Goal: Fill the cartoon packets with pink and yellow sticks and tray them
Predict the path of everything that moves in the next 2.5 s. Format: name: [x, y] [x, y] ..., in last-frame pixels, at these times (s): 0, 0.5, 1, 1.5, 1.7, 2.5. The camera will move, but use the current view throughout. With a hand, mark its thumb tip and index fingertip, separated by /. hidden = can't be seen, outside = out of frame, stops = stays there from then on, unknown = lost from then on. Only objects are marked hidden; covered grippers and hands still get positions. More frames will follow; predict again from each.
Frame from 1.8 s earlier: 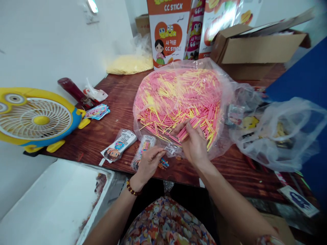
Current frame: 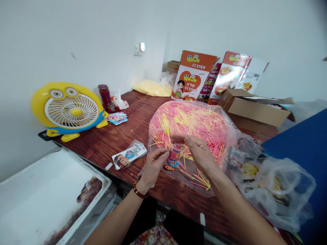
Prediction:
clear cartoon packet: [174, 157] [168, 154] [164, 160] [161, 163] [160, 166] [153, 169]
small bunch of pink sticks: [175, 152] [170, 149] [164, 154] [162, 157] [161, 160] [156, 162]
left hand: [168, 153]/[170, 150] [164, 148]/[166, 146] [167, 160]/[165, 157] [165, 163]/[163, 161] [165, 164]/[163, 163] [147, 167]/[148, 166]
right hand: [184, 138]/[173, 140] [184, 143]/[182, 142] [167, 155]/[168, 159] [166, 159]/[166, 161] [170, 152]/[170, 154] [163, 155]/[162, 158]

